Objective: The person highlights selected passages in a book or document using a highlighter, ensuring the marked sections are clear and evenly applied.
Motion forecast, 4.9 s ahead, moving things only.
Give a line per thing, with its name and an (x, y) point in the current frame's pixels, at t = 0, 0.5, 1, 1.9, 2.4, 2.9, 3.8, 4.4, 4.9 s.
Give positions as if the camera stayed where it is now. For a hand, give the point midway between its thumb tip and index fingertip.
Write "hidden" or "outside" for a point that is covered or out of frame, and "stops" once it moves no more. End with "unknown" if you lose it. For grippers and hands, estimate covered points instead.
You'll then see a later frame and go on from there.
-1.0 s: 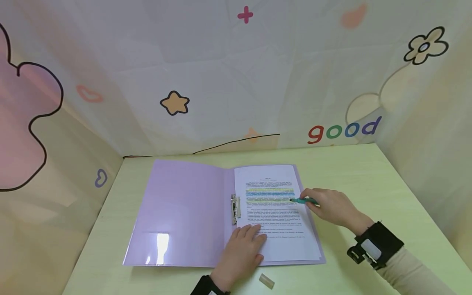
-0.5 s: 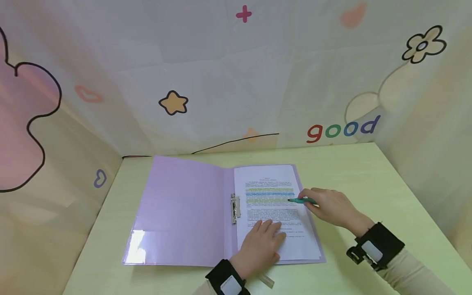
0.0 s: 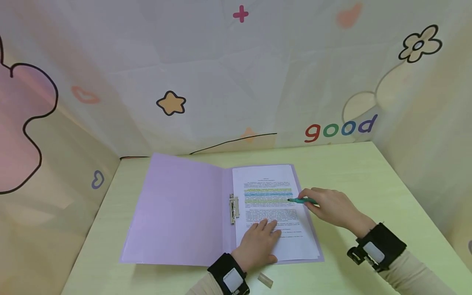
green highlighter pen: (302, 201) (302, 200) (304, 199) (310, 194) (322, 180) stops
printed paper sheet with highlighted lines: (269, 211) (269, 211) (269, 210) (269, 210) (270, 209) (270, 211) (270, 210) (270, 210) (262, 203)
left hand: (280, 239) (280, 240) (279, 238) (276, 237) (269, 235) (276, 243) (275, 239) (273, 236) (263, 232)
right hand: (301, 199) (300, 198) (303, 197) (309, 192) (319, 180) (318, 182) unknown

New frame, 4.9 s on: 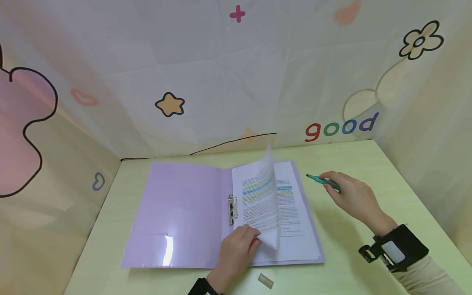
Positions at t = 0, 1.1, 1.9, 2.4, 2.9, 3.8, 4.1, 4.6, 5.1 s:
green highlighter pen: (323, 181) (317, 182) (316, 182) (314, 183) (316, 183) (309, 187) (307, 187) (301, 189) (297, 190)
printed paper sheet with highlighted lines: (261, 202) (214, 205) (215, 202) (219, 193) (216, 192) (211, 195) (206, 207) stops
left hand: (262, 231) (222, 234) (209, 235) (257, 245) (260, 223) (252, 203) (248, 207) (245, 214) (248, 230)
right hand: (320, 181) (314, 182) (313, 182) (312, 183) (314, 184) (307, 186) (306, 186) (300, 188) (295, 189)

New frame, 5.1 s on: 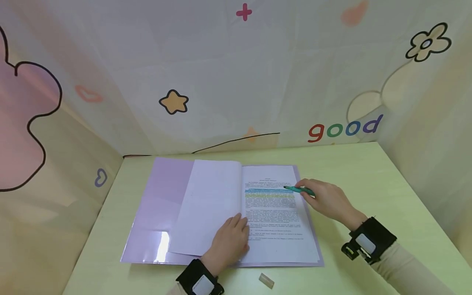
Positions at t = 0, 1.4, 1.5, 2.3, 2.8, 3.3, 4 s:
green highlighter pen: (299, 190) (277, 195) (275, 195) (262, 197) (257, 197) stops
left hand: (250, 230) (253, 241) stops
right hand: (298, 189) (277, 193) (275, 193) (264, 194) (260, 194) stops

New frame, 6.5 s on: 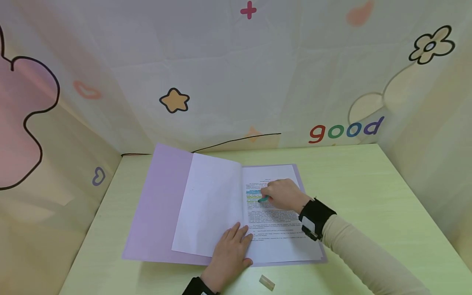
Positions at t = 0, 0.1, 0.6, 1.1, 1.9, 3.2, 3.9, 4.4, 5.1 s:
green highlighter pen: (264, 199) (265, 199) (269, 199) (274, 199) (282, 198) (294, 198) (301, 197) (304, 197) (300, 194)
right hand: (267, 195) (268, 194) (272, 194) (276, 194) (284, 194) (294, 195) (302, 195) (305, 194) (301, 192)

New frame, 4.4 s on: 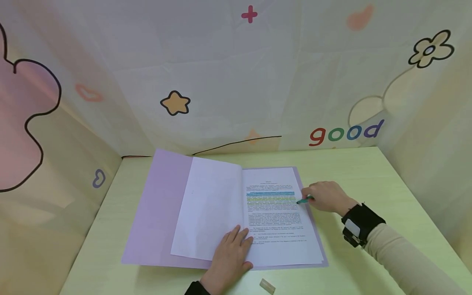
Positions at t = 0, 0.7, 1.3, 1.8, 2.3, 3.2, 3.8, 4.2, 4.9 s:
green highlighter pen: (305, 200) (301, 197) (279, 199) (267, 201) (259, 202) (255, 203) (254, 204) (255, 204) (260, 203)
right hand: (306, 197) (301, 194) (280, 195) (268, 198) (262, 199) (258, 199) (258, 199) (259, 198) (263, 198)

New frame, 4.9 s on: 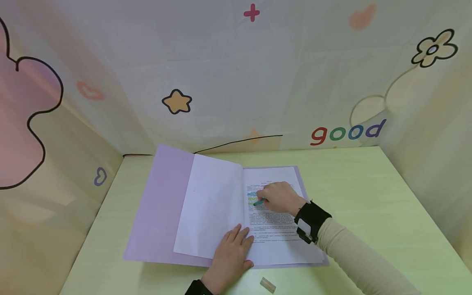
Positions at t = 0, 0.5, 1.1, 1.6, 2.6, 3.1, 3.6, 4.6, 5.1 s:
green highlighter pen: (260, 202) (265, 202) (271, 202) (276, 202) (286, 201) (291, 201) (296, 201) (305, 201) (306, 201)
right hand: (264, 197) (268, 198) (273, 197) (278, 197) (288, 197) (293, 198) (297, 199) (307, 198) (308, 199)

